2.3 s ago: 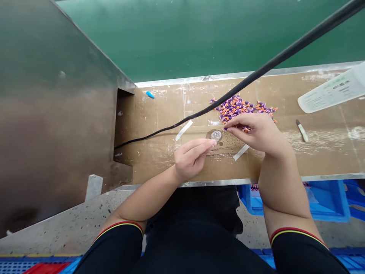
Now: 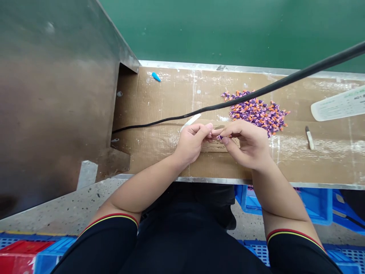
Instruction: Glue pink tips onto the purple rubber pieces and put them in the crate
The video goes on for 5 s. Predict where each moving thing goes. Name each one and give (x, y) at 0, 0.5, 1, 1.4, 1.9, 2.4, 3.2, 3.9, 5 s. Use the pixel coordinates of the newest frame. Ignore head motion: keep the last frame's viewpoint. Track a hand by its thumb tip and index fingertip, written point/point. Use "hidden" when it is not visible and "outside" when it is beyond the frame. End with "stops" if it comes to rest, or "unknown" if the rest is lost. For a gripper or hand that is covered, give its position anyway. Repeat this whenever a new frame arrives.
small purple rubber piece: (220, 138) (227, 133) (227, 134) (225, 134) (218, 129) (218, 127) (221, 126) (222, 127) (301, 207)
small pink tip: (210, 126) (216, 128) (216, 126) (212, 125) (213, 125) (215, 126) (219, 125) (219, 127) (298, 207)
left hand: (217, 123)/(210, 138) (222, 127)/(222, 135) (218, 127)/(217, 126) (216, 125)/(212, 126) (215, 127)/(212, 126) (216, 130)/(212, 129) (218, 133)/(217, 126) (221, 138)/(221, 125) (224, 148)/(231, 148)
right hand: (223, 136)/(220, 140) (227, 132)/(228, 134) (228, 134)/(228, 135) (227, 134)/(228, 135) (218, 132)/(217, 128) (218, 130)/(218, 127) (221, 130)/(219, 129) (222, 130)/(219, 132) (301, 208)/(299, 207)

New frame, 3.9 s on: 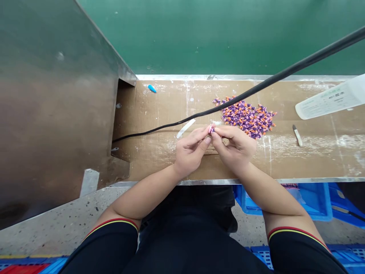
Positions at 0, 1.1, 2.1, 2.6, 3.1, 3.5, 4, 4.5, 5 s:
small purple rubber piece: (212, 130) (300, 204) hidden hidden hidden hidden hidden hidden hidden
small pink tip: (210, 130) (297, 204) hidden hidden hidden hidden hidden hidden hidden
black cable: (231, 103) (231, 103) (231, 103) (231, 103) (231, 103) (231, 103) (185, 46) hidden hidden
left hand: (212, 140)/(211, 129) (215, 149)/(221, 148) (214, 145)/(220, 145) (215, 147)/(221, 146) (215, 149)/(222, 148) (208, 135)/(214, 138) (208, 139)/(201, 149) unknown
right hand: (213, 133)/(210, 135) (300, 205)/(298, 205) (272, 187)/(278, 185) (268, 189)/(274, 188) (266, 189)/(273, 189) (240, 162)/(234, 155) (150, 69)/(144, 65) outside outside

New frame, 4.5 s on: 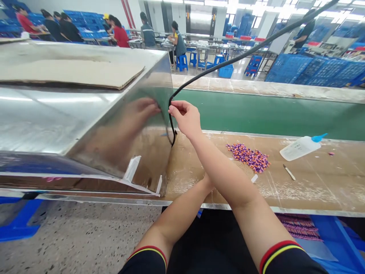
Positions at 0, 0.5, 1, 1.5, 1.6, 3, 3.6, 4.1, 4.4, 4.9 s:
black cable: (180, 89) (173, 83) (173, 82) (192, 97) (214, 113) (243, 143) (240, 141) (228, 140) (212, 120) (173, 89)
left hand: (174, 100)/(172, 103) (163, 103)/(159, 104) (163, 103)/(160, 106) (218, 179)/(214, 182) (216, 211)/(219, 211) (216, 167)/(221, 154) (223, 152)/(217, 157) (208, 173)/(210, 166) (202, 185)/(203, 180) (201, 190)/(202, 182)
right hand: (168, 107)/(167, 105) (166, 104)/(162, 105) (166, 105)/(162, 106) (173, 110)/(172, 117) (173, 113)/(168, 113) (234, 152)/(235, 149) (230, 143)/(222, 146) (213, 147)/(209, 149) (199, 128)/(199, 127) (167, 106)/(162, 106)

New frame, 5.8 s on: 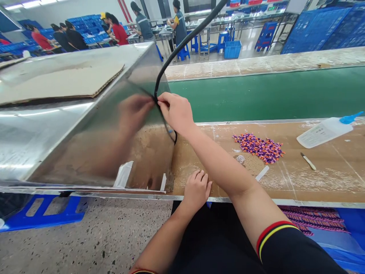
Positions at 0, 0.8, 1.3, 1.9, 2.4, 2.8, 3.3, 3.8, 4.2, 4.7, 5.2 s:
black cable: (160, 75) (157, 69) (158, 70) (163, 65) (216, 93) (206, 86) (207, 88) (218, 103) (227, 116) (226, 121) (229, 119)
white glue bottle with blue nozzle: (325, 132) (325, 132) (325, 132) (325, 132) (325, 132) (327, 128) (356, 127) (257, 152) (193, 152) (196, 148) (196, 146)
left hand: (206, 181)/(207, 176) (203, 181)/(205, 182) (202, 182)/(206, 183) (205, 178)/(207, 179) (334, 145)/(320, 126) (336, 143)/(313, 113) (362, 142)/(341, 122) (288, 163)/(245, 135) (200, 161)/(187, 143) (197, 158)/(188, 140) (196, 158)/(189, 138)
right hand: (159, 101)/(155, 103) (154, 95)/(152, 97) (155, 99)/(151, 99) (157, 100)/(153, 96) (197, 111)/(195, 108) (191, 118)/(190, 114) (193, 114)/(192, 110) unknown

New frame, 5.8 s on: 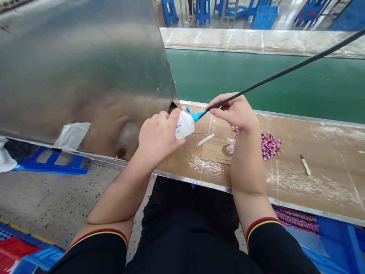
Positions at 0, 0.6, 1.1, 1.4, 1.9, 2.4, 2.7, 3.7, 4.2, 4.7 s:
black cable: (226, 101) (227, 101) (227, 101) (226, 95) (226, 85) (201, 22) (207, 37) (172, 44) (161, 42) (151, 39)
white glue bottle with blue nozzle: (182, 125) (181, 122) (181, 121) (182, 125) (197, 138) (269, 108) (308, 105) (298, 122) stops
left hand: (178, 138)/(176, 115) (175, 136)/(177, 114) (174, 135)/(177, 112) (182, 139)/(175, 120) (205, 146)/(194, 126) (276, 118)/(271, 99) (311, 118)/(303, 97) (262, 146)/(268, 130) (194, 177)/(197, 166) (196, 177)/(197, 166)
right hand: (211, 111)/(207, 110) (211, 112)/(207, 111) (212, 112)/(207, 111) (210, 105)/(208, 104) (209, 95)/(208, 96) (183, 52)/(187, 56) (184, 61)/(187, 67) (155, 63)/(165, 71) unknown

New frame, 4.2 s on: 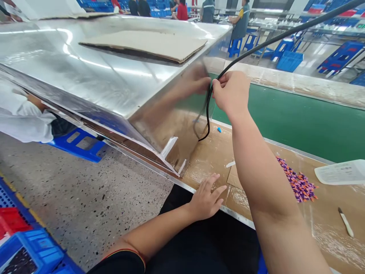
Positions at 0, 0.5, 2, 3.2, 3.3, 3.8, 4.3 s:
black cable: (232, 76) (223, 73) stops
left hand: (219, 198)/(225, 188) (221, 199)/(226, 188) (222, 135)/(224, 131) (208, 108)/(210, 102) (207, 108)/(210, 102) (222, 120)/(230, 120) (214, 125)/(217, 122)

